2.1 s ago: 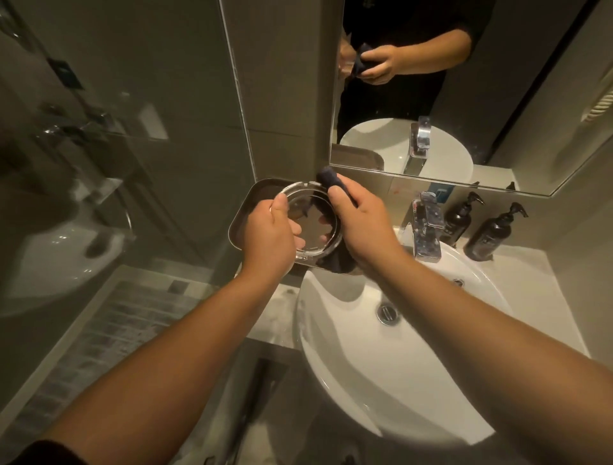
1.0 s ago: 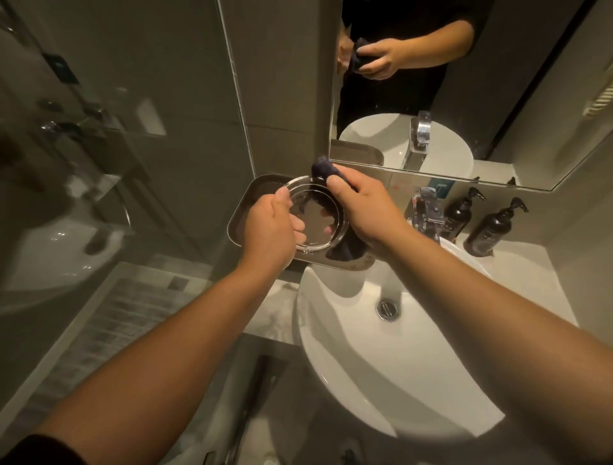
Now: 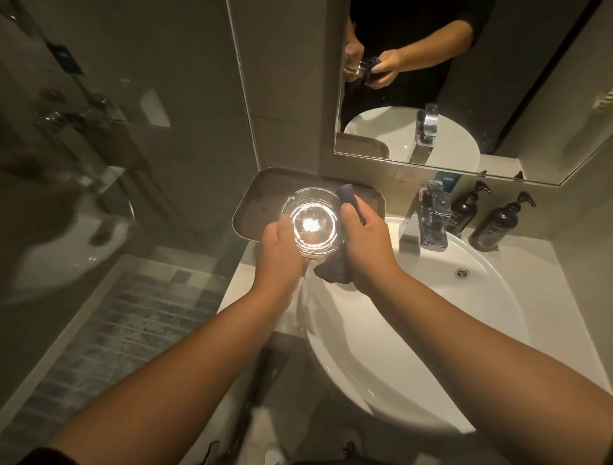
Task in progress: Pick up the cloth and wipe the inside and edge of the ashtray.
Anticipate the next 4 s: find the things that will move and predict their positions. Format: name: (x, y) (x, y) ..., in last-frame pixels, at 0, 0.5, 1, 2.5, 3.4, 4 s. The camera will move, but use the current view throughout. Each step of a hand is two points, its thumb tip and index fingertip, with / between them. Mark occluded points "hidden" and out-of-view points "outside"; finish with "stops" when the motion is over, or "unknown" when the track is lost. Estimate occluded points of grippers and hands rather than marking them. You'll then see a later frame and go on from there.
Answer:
clear glass ashtray: (312, 223) (310, 252) (300, 249) (260, 296) (259, 294) hidden
dark blue cloth: (345, 233) (339, 248) (323, 260) (284, 286) (279, 281) (307, 305)
left hand: (288, 210)/(300, 220) (284, 216)/(299, 235) (264, 226)/(283, 238) (233, 287)/(229, 291) (236, 283)/(221, 279) (271, 296)/(276, 277)
right hand: (346, 209)/(332, 200) (324, 217)/(310, 206) (330, 234)/(315, 224) (277, 282)/(267, 269) (263, 275)/(266, 260) (280, 297)/(277, 289)

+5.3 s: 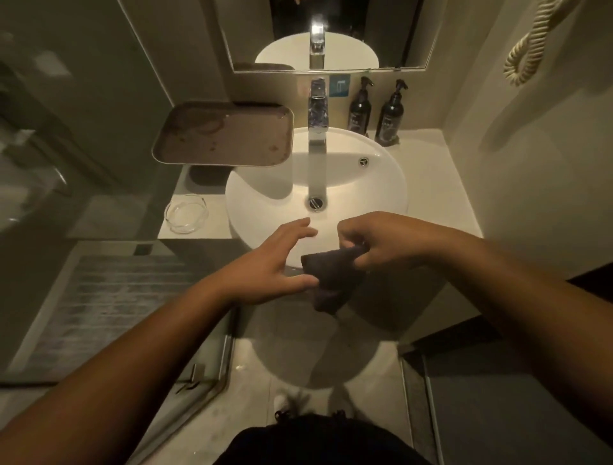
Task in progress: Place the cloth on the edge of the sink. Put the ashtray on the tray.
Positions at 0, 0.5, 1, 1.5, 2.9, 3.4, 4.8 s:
dark blue cloth: (334, 275) (324, 303) (317, 262) (318, 264) (313, 268) stops
left hand: (321, 280)/(322, 232) (286, 287)/(286, 284) (295, 238)/(293, 237) (297, 240)/(294, 236) (235, 274)/(193, 239) (195, 251)/(160, 226) (190, 227)/(163, 206)
right hand: (353, 262)/(356, 254) (346, 295)/(342, 289) (340, 243)/(343, 230) (343, 241)/(350, 238) (263, 264)/(265, 219) (215, 240)/(217, 202) (199, 218)/(191, 192)

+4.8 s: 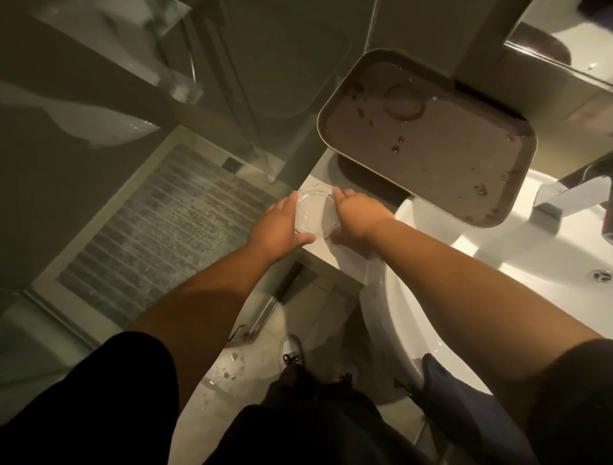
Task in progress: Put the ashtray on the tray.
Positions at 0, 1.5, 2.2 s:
clear glass ashtray: (317, 211) (413, 125) (410, 84)
left hand: (314, 238)/(294, 191) (393, 161)/(389, 79) (396, 112)/(389, 53)
right hand: (331, 234)/(335, 189) (409, 170)/(452, 95) (405, 115)/(433, 68)

